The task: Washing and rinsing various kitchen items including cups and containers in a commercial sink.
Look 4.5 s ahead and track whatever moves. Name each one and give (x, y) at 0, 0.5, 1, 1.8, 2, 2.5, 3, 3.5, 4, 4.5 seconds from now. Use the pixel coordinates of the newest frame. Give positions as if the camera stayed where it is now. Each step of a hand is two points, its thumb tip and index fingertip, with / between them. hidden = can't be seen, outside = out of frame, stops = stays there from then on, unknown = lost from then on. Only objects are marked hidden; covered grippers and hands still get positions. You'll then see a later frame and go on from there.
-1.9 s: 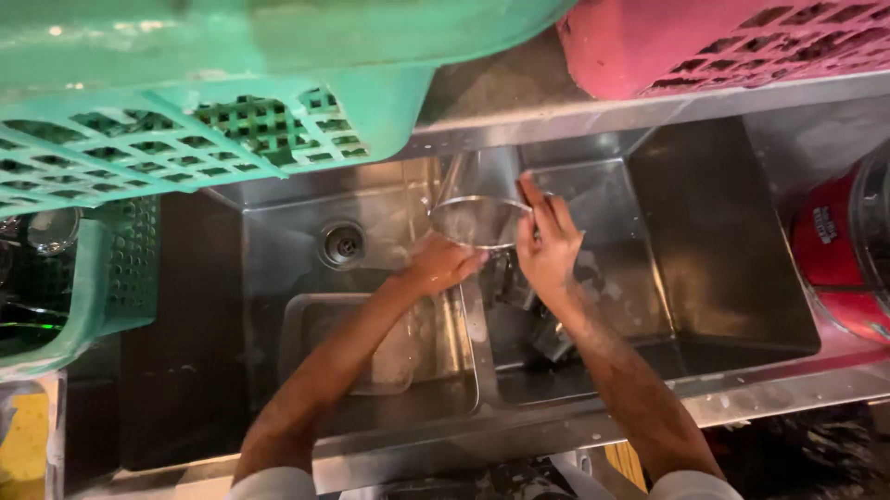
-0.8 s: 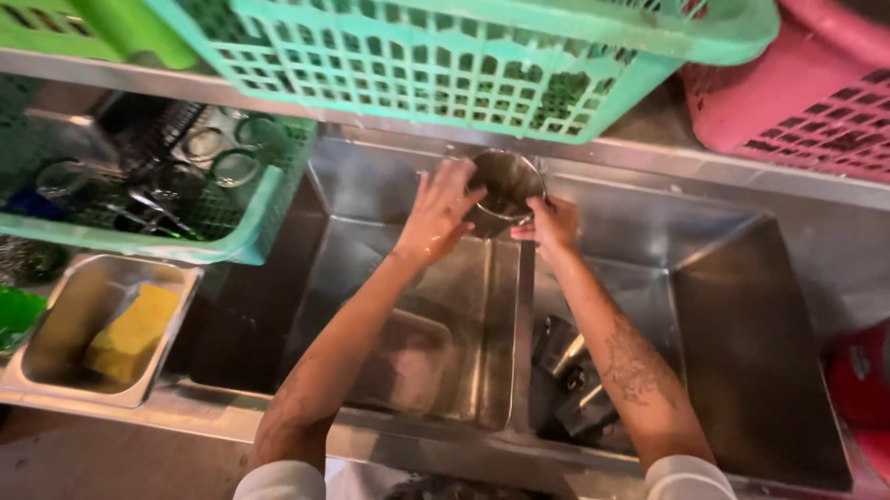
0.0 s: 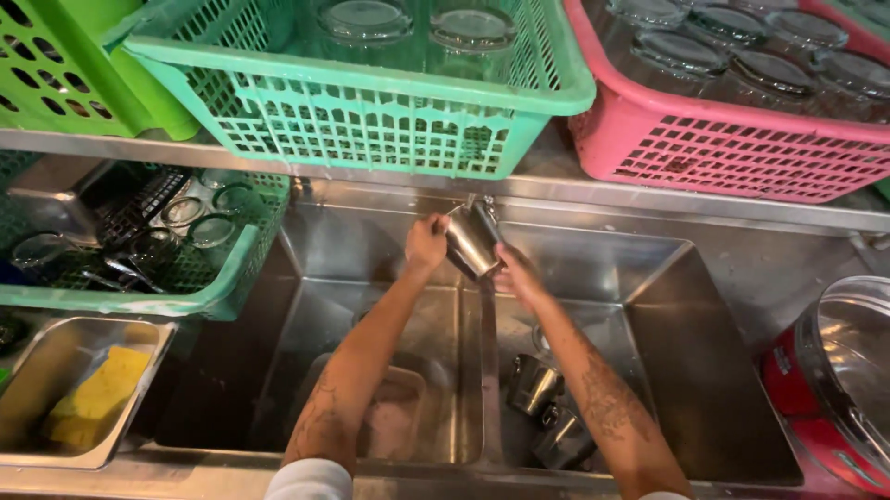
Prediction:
small steel bucket: (473, 240) (464, 225) (462, 247) (456, 245) (455, 247) (449, 252) (416, 331) (264, 249) (140, 230) (164, 242)
left hand: (448, 218)/(445, 218) (422, 225)/(423, 225) (475, 261)/(431, 221) (467, 254)/(462, 253) (475, 234)/(476, 244) (476, 284)/(451, 282) (368, 315)/(382, 318) (235, 279)/(175, 215) (158, 271)/(86, 197) (162, 283)/(106, 198)
right hand: (502, 246)/(495, 250) (465, 248)/(494, 215) (488, 243)/(510, 218) (495, 253)/(484, 212) (496, 256)/(486, 212) (483, 250)/(481, 224) (443, 305)/(430, 305) (317, 211)/(296, 217) (172, 220)/(179, 201) (165, 260)/(167, 201)

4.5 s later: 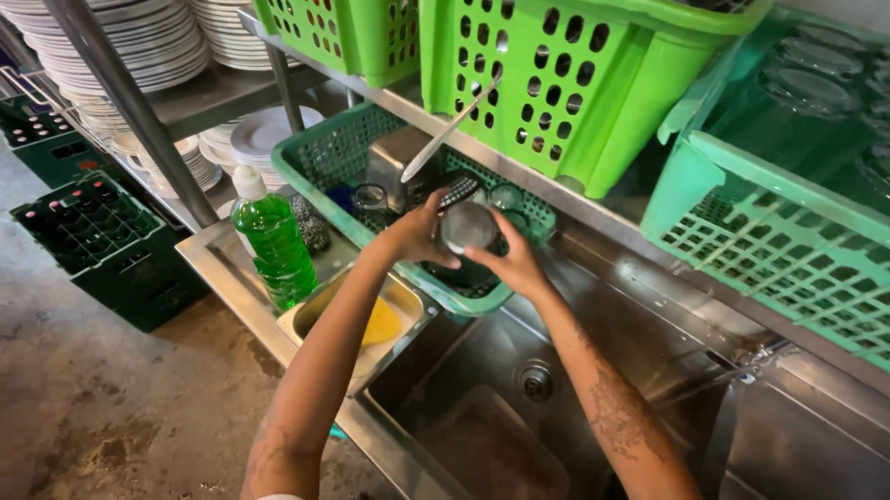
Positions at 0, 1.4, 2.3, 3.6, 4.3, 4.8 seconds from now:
small steel bucket: (469, 236) (454, 254) stops
small steel bucket: outside outside outside (760, 396) (736, 377) (735, 373)
left hand: (454, 268)/(445, 187) (735, 446)/(742, 443) outside (698, 326)/(694, 335) (741, 363)/(667, 313) (668, 329)/(663, 342)
right hand: (468, 253)/(485, 206) (794, 480)/(772, 466) outside (787, 406)/(730, 397) (745, 385)/(729, 376) (754, 368)/(730, 361)

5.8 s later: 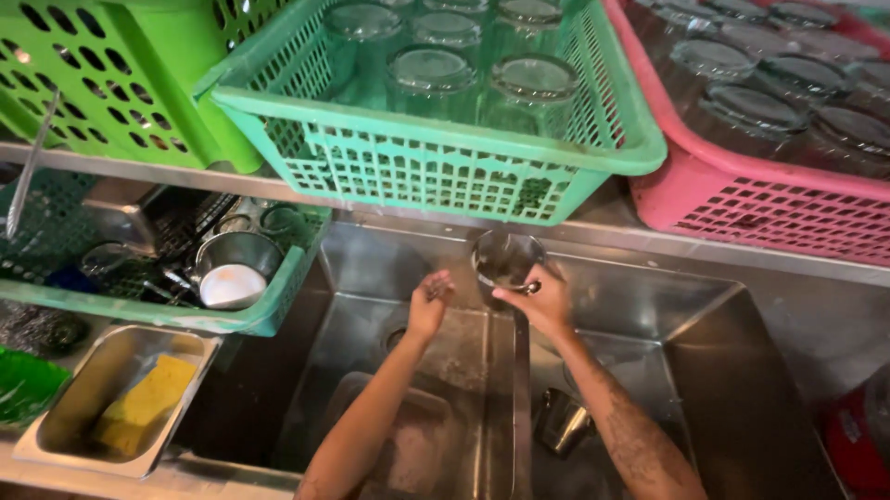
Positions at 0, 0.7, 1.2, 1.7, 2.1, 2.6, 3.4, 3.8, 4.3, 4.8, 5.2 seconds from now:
small steel bucket: (506, 267) (492, 275) (473, 282) (491, 264) (506, 267) (501, 269) (469, 285) (482, 280) (485, 276) (473, 288) (484, 272)
left hand: (447, 288)/(444, 275) (453, 294)/(451, 280) (429, 297)/(440, 293) (486, 280)/(451, 239) (475, 251)/(475, 260) (460, 257)/(475, 270) (428, 290)/(433, 287) (432, 294)/(432, 287) (440, 293)/(442, 285) (425, 280)/(437, 280) (440, 260)/(454, 258)
right hand: (497, 291)/(530, 291) (515, 277)/(517, 279) (521, 270)/(491, 277) (529, 255)/(514, 278) (520, 246)/(521, 246) (473, 301)/(470, 292) (483, 317)/(489, 310) (502, 306)/(504, 300) (497, 308)/(500, 303) (511, 270)/(508, 277) (520, 277)/(497, 293)

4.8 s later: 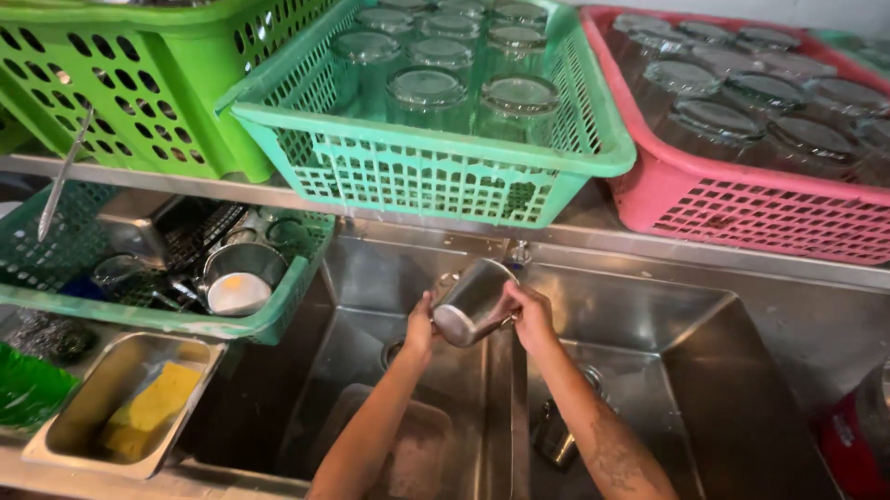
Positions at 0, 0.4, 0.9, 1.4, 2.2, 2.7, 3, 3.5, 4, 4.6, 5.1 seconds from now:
small steel bucket: (474, 303) (484, 286) (496, 289) (499, 300) (482, 282) (459, 294) (476, 293) (456, 321) (422, 387) (187, 254) (126, 245)
left hand: (426, 295)/(438, 295) (441, 275)/(455, 273) (479, 256)/(467, 268) (496, 252)/(482, 263) (457, 292)/(451, 257) (473, 294)/(467, 289) (477, 315)/(484, 297) (481, 351)/(454, 348) (380, 364)/(392, 372) (227, 299)/(139, 244) (154, 275)/(85, 241)
right hand: (512, 284)/(509, 291) (519, 291)/(497, 307) (521, 278)/(511, 282) (520, 283)/(509, 287) (507, 281)/(507, 274) (482, 311)/(493, 288) (503, 299)/(507, 277) (483, 312)/(475, 291) (436, 346)/(423, 349) (240, 248)/(240, 215) (141, 260)/(157, 223)

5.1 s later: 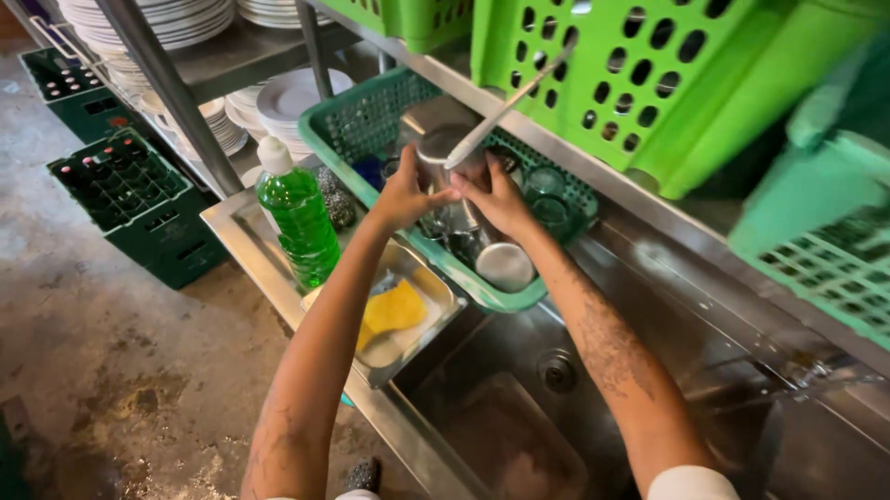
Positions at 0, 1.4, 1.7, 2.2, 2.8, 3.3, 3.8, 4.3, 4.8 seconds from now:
small steel bucket: (451, 161) hidden hidden hidden (446, 206) stops
small steel bucket: outside outside outside outside outside (815, 394) (804, 393) (804, 415) (822, 407)
left hand: (457, 195)/(419, 142) outside outside outside (769, 414)/(764, 419) (708, 309)/(701, 310) (676, 337)/(679, 336) (665, 325)/(670, 318) (695, 306)/(718, 323)
right hand: (456, 179)/(474, 149) outside outside outside outside (796, 375)/(808, 362) (749, 372)/(783, 349) (868, 391)/(755, 360) (760, 377)/(809, 338)

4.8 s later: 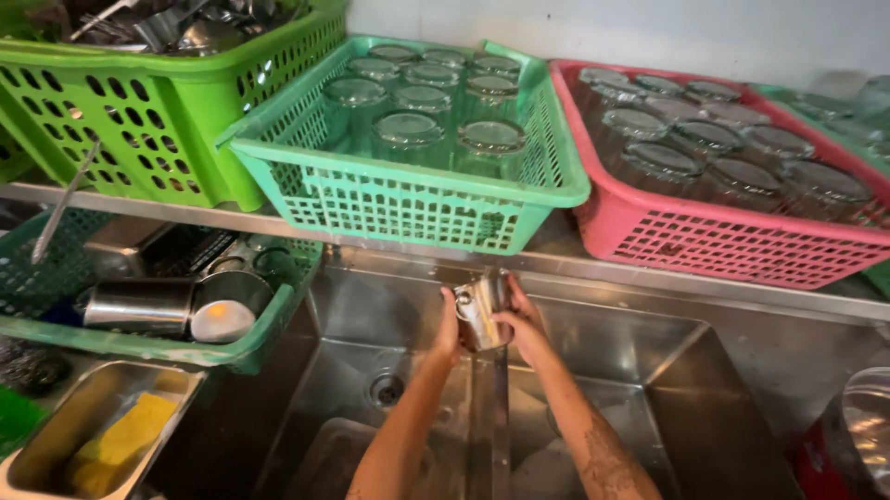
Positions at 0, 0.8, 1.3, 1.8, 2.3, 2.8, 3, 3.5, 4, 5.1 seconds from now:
small steel bucket: (483, 311) (469, 316) (463, 318) (470, 306) (467, 309) (466, 306) (480, 311) (487, 318) (494, 311) (476, 311)
left hand: (443, 291)/(469, 295) (452, 305)/(443, 284) (449, 306)/(444, 284) (444, 307)/(446, 291) (438, 315)/(435, 300) (457, 297)/(432, 277) (479, 282)/(461, 275) (509, 304)/(495, 289) (492, 311)/(481, 287) (437, 308)/(411, 290)
right hand: (495, 315)/(507, 274) (497, 313)/(494, 299) (479, 334)/(465, 315) (483, 339)/(489, 330) (487, 292)/(484, 295) (500, 295)/(482, 293) (503, 297)/(492, 297) (521, 307)/(507, 307) (521, 295)/(505, 297) (512, 297)/(507, 297)

